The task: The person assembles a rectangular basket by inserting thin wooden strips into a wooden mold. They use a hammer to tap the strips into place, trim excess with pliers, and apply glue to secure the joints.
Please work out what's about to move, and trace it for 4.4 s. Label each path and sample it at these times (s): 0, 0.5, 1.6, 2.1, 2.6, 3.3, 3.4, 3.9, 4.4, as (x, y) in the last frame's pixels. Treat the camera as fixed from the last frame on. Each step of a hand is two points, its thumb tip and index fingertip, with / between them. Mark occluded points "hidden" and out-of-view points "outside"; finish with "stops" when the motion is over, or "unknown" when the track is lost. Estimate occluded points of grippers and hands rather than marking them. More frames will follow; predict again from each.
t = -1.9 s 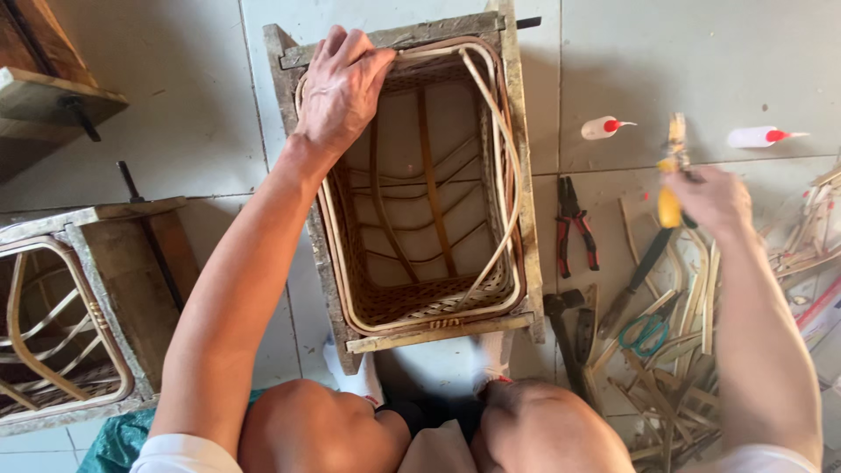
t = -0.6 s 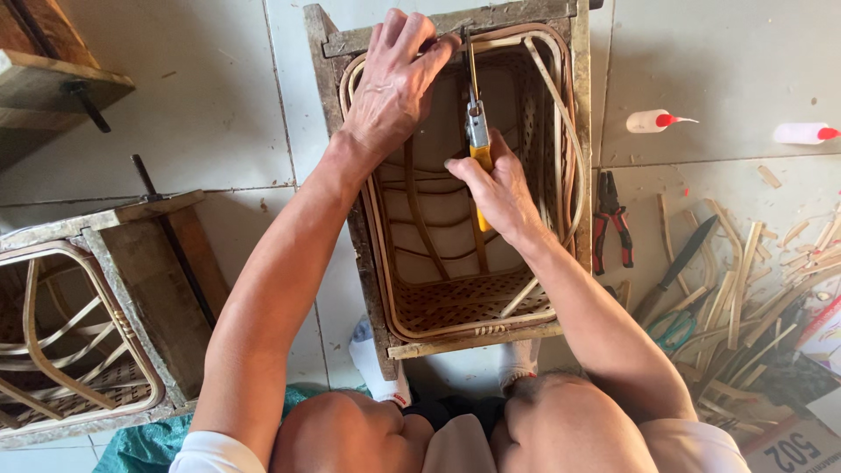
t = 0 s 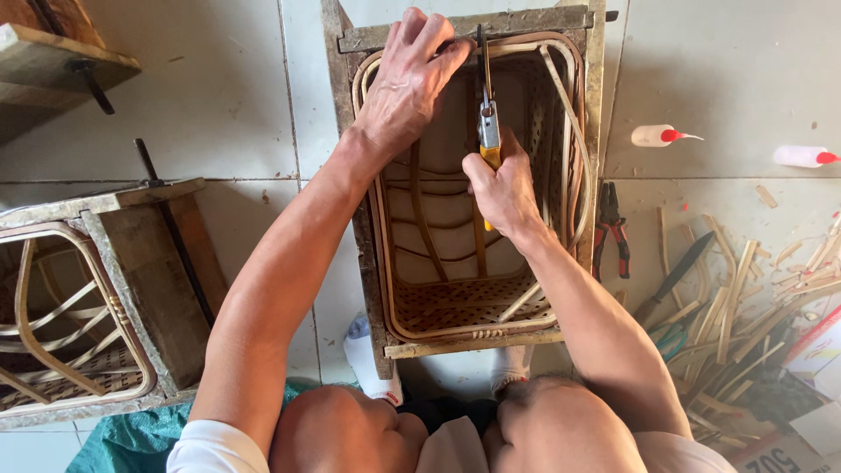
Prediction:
wooden mold with woven basket: (470, 184) (458, 189) (451, 188) (454, 187) (453, 188) (452, 190) (457, 187) stops
yellow-handled pruning shears: (489, 127) (797, 185) (708, 175) stops
thin curved wooden strip: (587, 177) (587, 177) (566, 213) (576, 217) (683, 323) (701, 290) stops
left hand: (446, 70)/(463, 46) (432, 61)/(482, 39) (456, 54)/(458, 47) (463, 48)/(470, 40) (465, 49)/(468, 40) (455, 81)/(457, 66) (461, 79)/(461, 66) (461, 87)/(459, 72) (460, 90)/(456, 79)
right hand: (473, 158)/(477, 151) (738, 186)/(765, 165) (528, 108)/(547, 57) (552, 103)/(564, 55) (672, 215)/(690, 192) (478, 53)/(470, 67) (479, 55)/(473, 65) (481, 61)/(477, 60) (479, 59)/(476, 67)

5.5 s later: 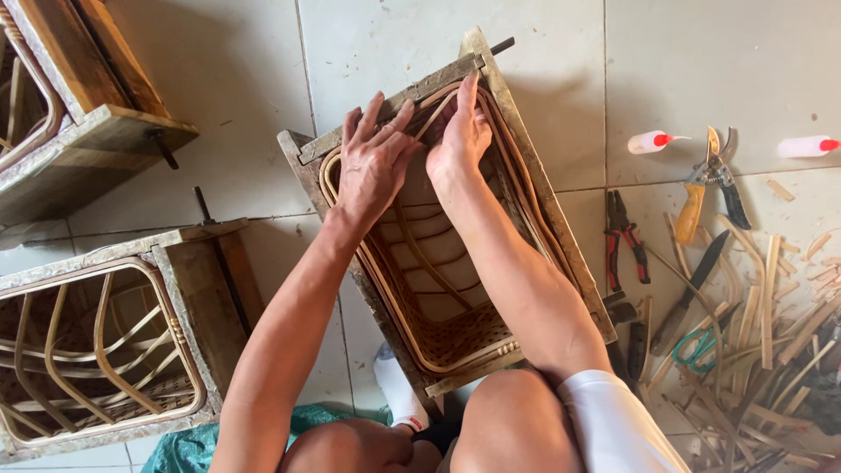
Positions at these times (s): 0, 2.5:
wooden mold with woven basket: (440, 226) (421, 221)
left hand: (417, 148)/(409, 144) (392, 139)/(386, 141)
right hand: (476, 78)/(464, 92) (485, 326)/(473, 312)

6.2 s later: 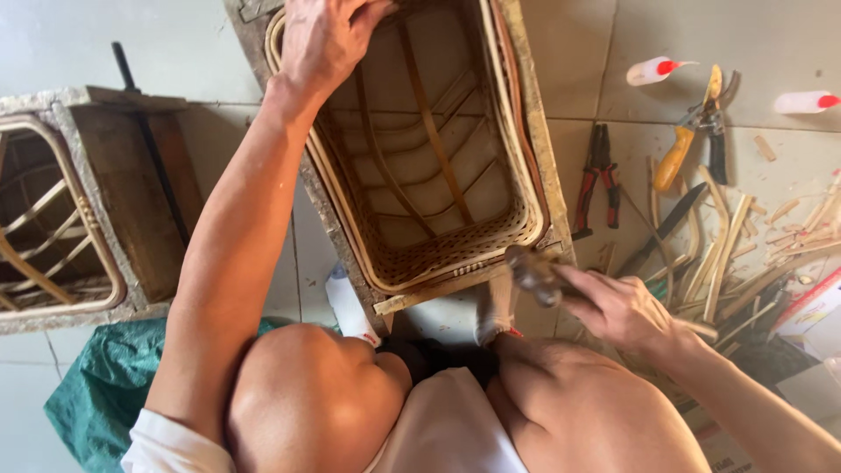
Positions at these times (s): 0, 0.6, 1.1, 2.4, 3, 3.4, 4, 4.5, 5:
wooden mold with woven basket: hidden (414, 133) (416, 141) (422, 135) (434, 136) (433, 133) (434, 140) (427, 135) (437, 139)
dark ball-peen hammer: (576, 292) (627, 198) (558, 22) (564, 83) stops
right hand: (566, 300)/(562, 262) (618, 203)/(611, 199) outside (331, 174)/(333, 160) (334, 172)/(342, 167) (340, 173)/(327, 160) (341, 178)/(327, 170) (383, 167)/(384, 159) (530, 81)/(491, 78)

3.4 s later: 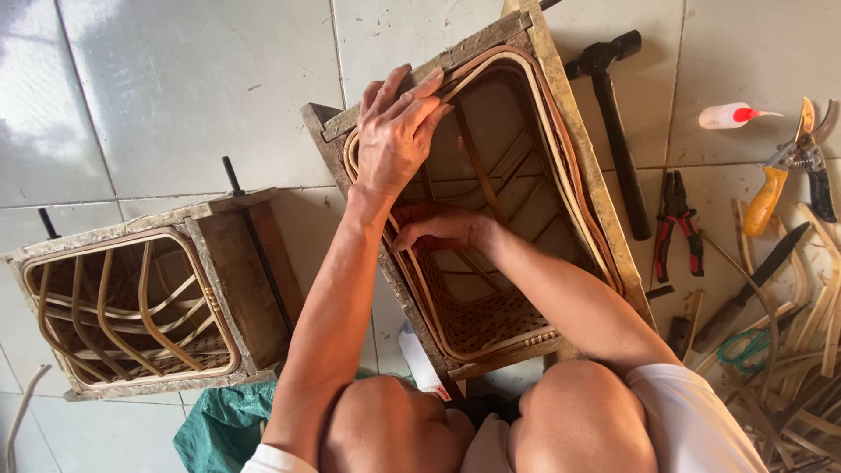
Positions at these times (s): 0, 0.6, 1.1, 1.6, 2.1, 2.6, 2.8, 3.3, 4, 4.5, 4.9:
wooden mold with woven basket: (480, 204) (482, 207) (475, 204) (484, 210) (489, 212) (484, 211) (476, 202) (472, 207) (441, 201) (464, 207) (454, 203)
left hand: (443, 111)/(431, 109) (443, 112)/(435, 84) (443, 106)/(434, 78) (442, 106)/(431, 74) (446, 104)/(440, 78) (446, 101)/(429, 63) (441, 100)/(428, 65) (428, 96)/(413, 65) (392, 104)/(388, 89) (409, 112)/(416, 89) (398, 105)/(406, 83)
right hand: (396, 247)/(383, 234) (397, 249)/(385, 240) (434, 246)/(435, 232) (574, 154)/(535, 146) (569, 170)/(546, 148) (462, 164)/(468, 146) (469, 106)/(460, 61) (577, 98)/(579, 87) (784, 291)/(792, 282) (754, 288)/(758, 278) outside

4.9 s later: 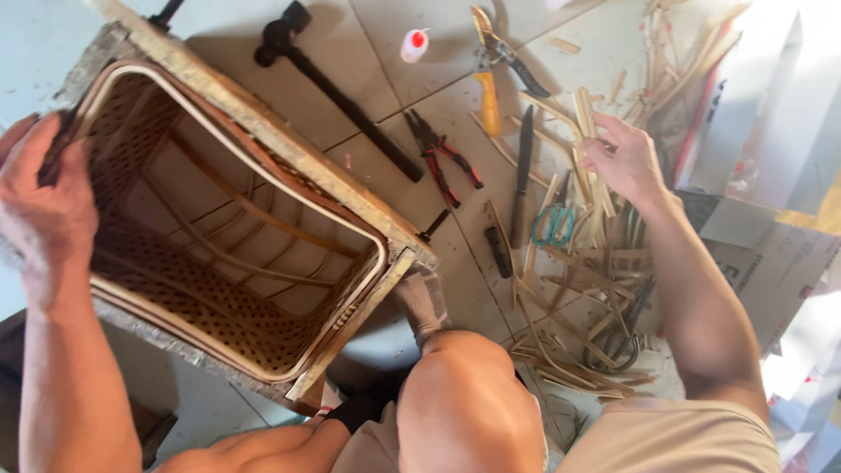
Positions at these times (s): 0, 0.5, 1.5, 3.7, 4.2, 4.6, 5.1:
wooden mold with woven basket: (223, 223) (203, 229) (197, 230) hidden hidden (188, 244) (204, 242)
long curved wooden strip: hidden hidden hidden (299, 185) (286, 188) (245, 191) (259, 189)
flat wooden strip offcut: (589, 142) (576, 172) hidden hidden hidden hidden hidden
left hand: (77, 156)/(59, 129) (65, 159)/(69, 152) (61, 168)/(73, 160) unknown
right hand: (593, 138)/(594, 111) (567, 160)/(578, 121) (607, 194)/(615, 190) (187, 97)/(200, 117) (158, 105)/(186, 122) (100, 159)/(78, 135) (108, 162)/(91, 141)

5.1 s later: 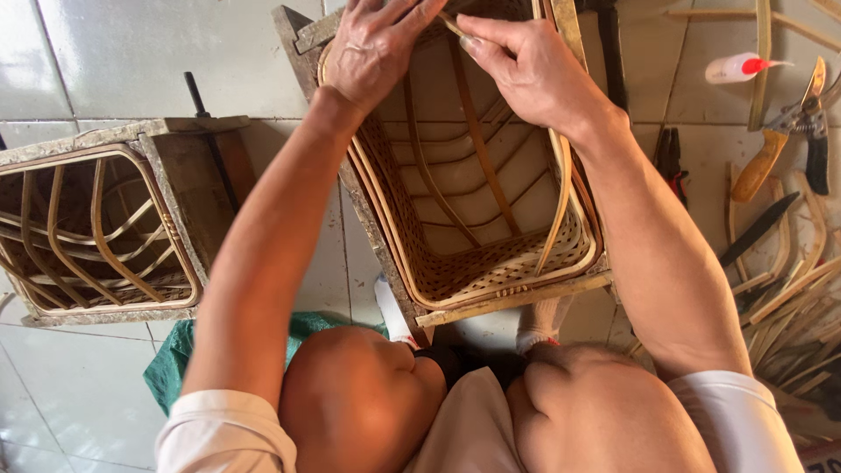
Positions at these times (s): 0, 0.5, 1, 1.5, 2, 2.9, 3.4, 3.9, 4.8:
wooden mold with woven basket: (453, 151) (454, 144) (463, 147) (457, 156) (462, 143) (466, 144) (464, 142) (456, 144) (485, 151)
long curved wooden strip: (561, 138) (549, 126) (566, 137) (561, 130) (580, 124) (561, 115) (568, 121) (559, 118) (548, 112)
left hand: (399, 15)/outside (415, 32)/outside (522, 121)/(535, 59) (543, 285)/(556, 259) (551, 294)/(566, 269) (585, 84)/(545, 62) (581, 70)/(556, 75) (557, 71)/(542, 80) (395, 55)/(352, 51)
right hand: (470, 45)/(462, 18) (588, 87)/(598, 43) (582, 208)/(606, 143) (561, 227)/(569, 194) (578, 195)/(552, 210) (581, 200)/(651, 121) (585, 172)/(599, 129) (583, 181)/(605, 154) (637, 278)/(656, 250)

